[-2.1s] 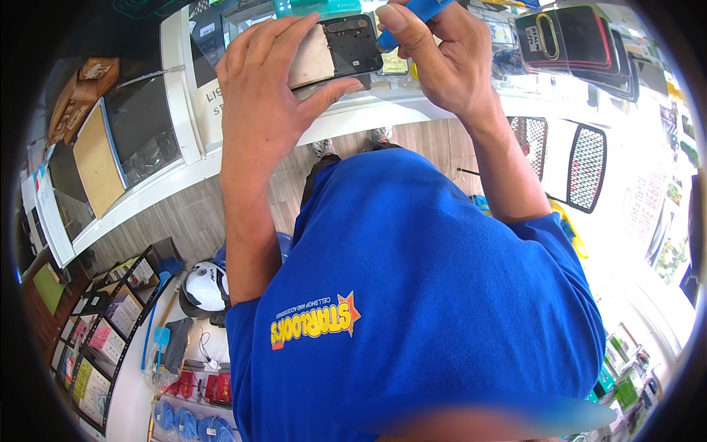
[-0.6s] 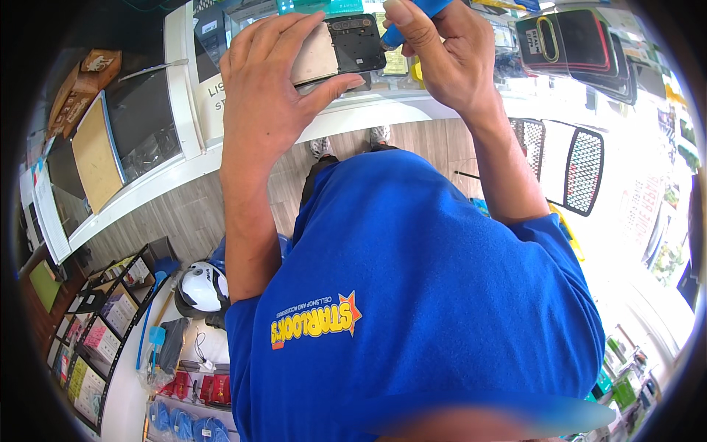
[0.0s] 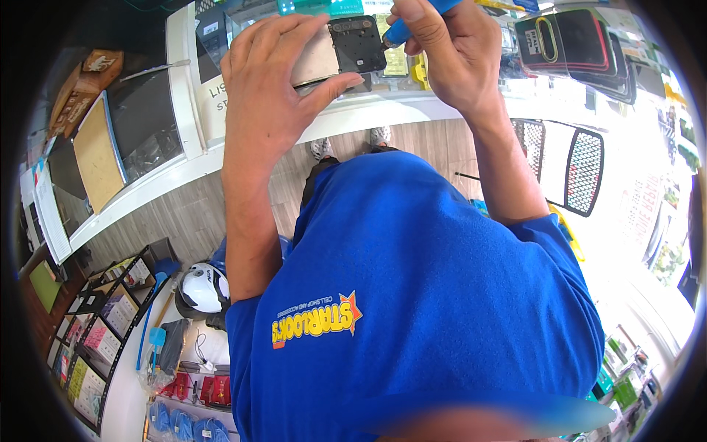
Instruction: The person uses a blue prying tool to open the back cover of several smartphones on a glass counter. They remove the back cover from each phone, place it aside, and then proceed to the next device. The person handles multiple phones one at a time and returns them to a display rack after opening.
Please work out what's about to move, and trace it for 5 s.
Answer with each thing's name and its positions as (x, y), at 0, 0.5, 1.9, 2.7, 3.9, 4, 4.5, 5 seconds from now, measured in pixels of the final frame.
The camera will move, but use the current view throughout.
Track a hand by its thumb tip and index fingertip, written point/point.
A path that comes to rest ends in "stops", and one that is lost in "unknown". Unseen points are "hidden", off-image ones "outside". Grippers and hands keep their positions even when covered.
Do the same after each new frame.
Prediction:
blue pen-shaped applicator tool: (425, 11) (430, 9) (428, 18) (430, 17) (386, 14) (385, 14) stops
right hand: outside/(400, 15) (396, 4)/(397, 19) (389, 19)/(398, 22) (394, 15)/(399, 21) (348, 18)/(355, 20) (347, 18)/(355, 20) (343, 22)/(353, 23) (342, 25)/(357, 27)

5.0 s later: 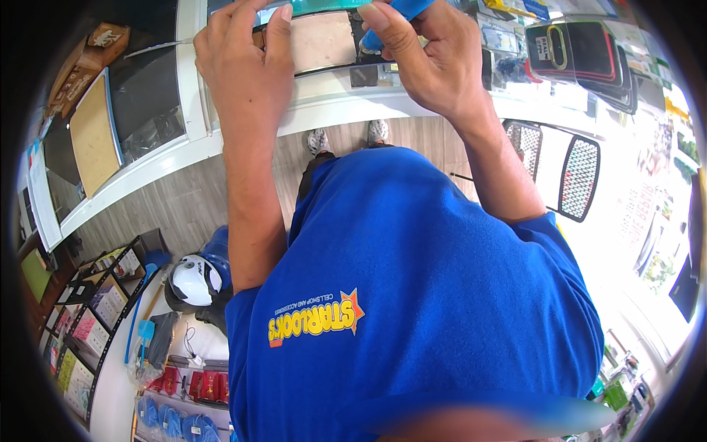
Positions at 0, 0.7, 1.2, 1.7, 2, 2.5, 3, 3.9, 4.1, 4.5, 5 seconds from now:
blue pen-shaped applicator tool: (405, 9) (408, 7) (387, 1) outside outside outside outside outside outside outside outside
left hand: (282, 12)/outside (283, 13)/outside (342, 46)/(342, 24) (292, 18)/(285, 12) (273, 16)/(272, 9) (280, 9)/outside (287, 10)/outside (287, 11)/outside (287, 9)/outside (300, 14)/outside (320, 28)/(315, 21)
right hand: (368, 12)/(380, 17) (371, 6)/(377, 11) outside outside outside outside outside outside outside outside outside

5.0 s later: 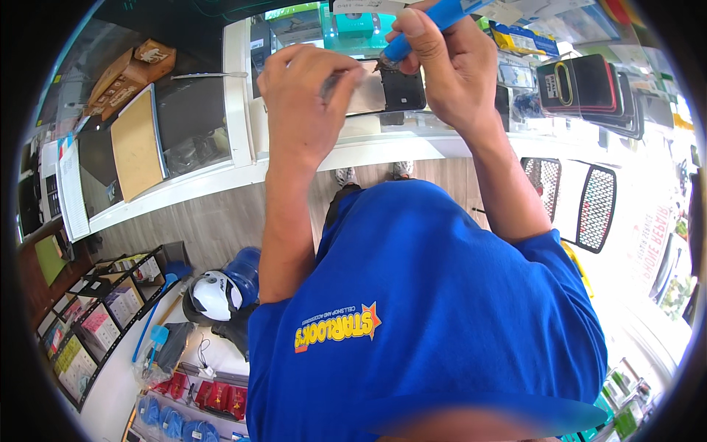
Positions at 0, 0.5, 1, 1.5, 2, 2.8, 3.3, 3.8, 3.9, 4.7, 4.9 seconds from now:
blue pen-shaped applicator tool: (439, 18) (477, 30) (491, 33) (482, 35) (435, 41) (431, 41) (437, 35) (447, 20) (447, 19) (454, 17) (461, 17)
left hand: (354, 74)/(349, 67) (302, 58)/(306, 46) (311, 74)/(305, 60) (335, 69)/(331, 52) (344, 84)/(339, 73) (340, 84)/(338, 74) (340, 82)/(337, 73) (340, 82)/(336, 73) (340, 82)/(336, 74) (338, 84)/(336, 70) (359, 80)/(357, 62)
right hand: (403, 14)/(406, 33) (447, 24)/(439, 46) (470, 23)/(459, 39) (462, 19)/(456, 36) (437, 10)/(443, 30) (432, 14)/(437, 26) (424, 22)/(435, 31) (423, 16)/(436, 35) (423, 16)/(437, 36) (434, 11)/(435, 32) (444, 8)/(437, 31)

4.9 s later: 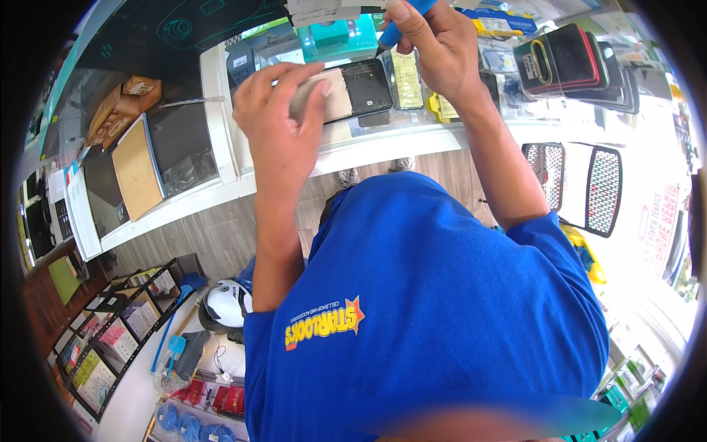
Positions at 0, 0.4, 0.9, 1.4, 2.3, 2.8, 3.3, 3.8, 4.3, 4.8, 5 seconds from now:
blue pen-shaped applicator tool: (415, 10) (407, 20) (394, 16) (383, 21) (378, 26) (383, 17) (385, 18) stops
left hand: (325, 89)/(321, 72) (356, 70)/(351, 61) (301, 68)/(302, 53) (316, 86)/(305, 64) (330, 97)/(315, 75) (332, 95)/(317, 72) unknown
right hand: (392, 5)/(396, 28) outside/(399, 10) (368, 10)/(381, 27) (357, 20)/(374, 26) (353, 35)/(364, 32) (356, 30)/(363, 28) (358, 30)/(368, 28) (359, 29)/(373, 30) stops

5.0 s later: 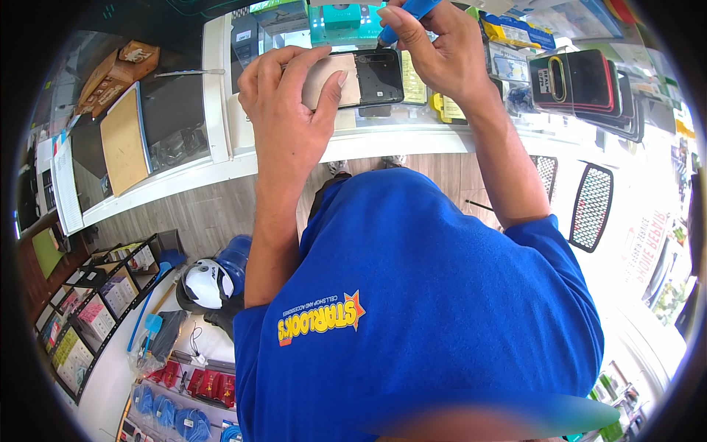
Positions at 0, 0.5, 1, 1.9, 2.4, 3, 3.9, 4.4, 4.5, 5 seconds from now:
blue pen-shaped applicator tool: (415, 10) (415, 10) (419, 9) (417, 9) (415, 8) (418, 7) (415, 5) (416, 2) (405, 2) (384, 7)
left hand: (343, 80)/(328, 56) (341, 81)/(329, 56) (340, 81)/(328, 56) (340, 80)/(329, 56) (342, 81)/(329, 55) (341, 80)/(331, 54) (342, 79)/(331, 54) (336, 79)/(328, 60) (330, 81)/(322, 62) (328, 81)/(317, 64)
right hand: (385, 13)/(397, 20) (384, 15)/(396, 22) (388, 10)/(397, 17) (386, 13)/(396, 19) (381, 13)/(392, 21) (390, 10)/(397, 19) (386, 7)/(390, 19) outside/(394, 14) (379, 1)/(385, 16) (356, 13)/(373, 19)

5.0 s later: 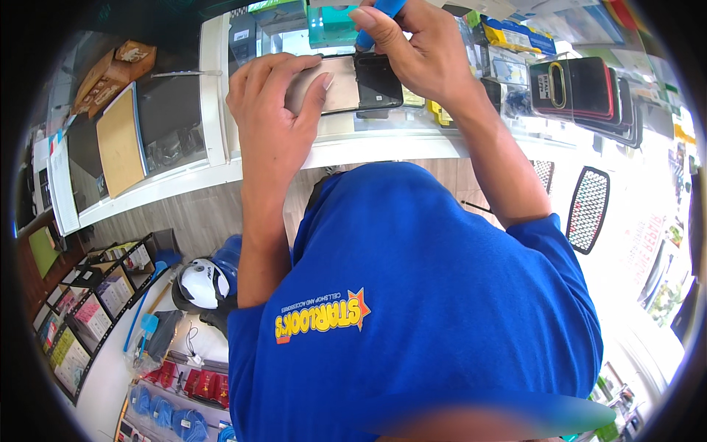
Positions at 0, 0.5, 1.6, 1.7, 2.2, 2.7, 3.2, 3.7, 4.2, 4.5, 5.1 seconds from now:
blue pen-shaped applicator tool: (386, 10) (382, 10) (407, 9) (408, 10) (416, 18) (367, 27) (307, 50) (300, 47) (295, 46) (295, 44) (301, 53)
left hand: (327, 84)/(316, 66) (329, 78)/(318, 60) (308, 45)/(316, 15) (312, 30)/(319, 8) (321, 12)/(332, 1) (316, 3)/outside (307, 0)/outside (315, 2)/(324, 2) (320, 4)/(318, 7) (321, 2)/(324, 3) (323, 2)/(333, 0)
right hand: (357, 15)/(374, 21) (355, 17)/(369, 19) (369, 8)/(380, 21) (369, 11)/(381, 19) (396, 3)/(393, 20) (305, 52)/(311, 54) (275, 50)/(286, 56) (264, 68)/(280, 57) (263, 71)/(276, 58) (265, 65)/(279, 62) (268, 56)/(286, 60)

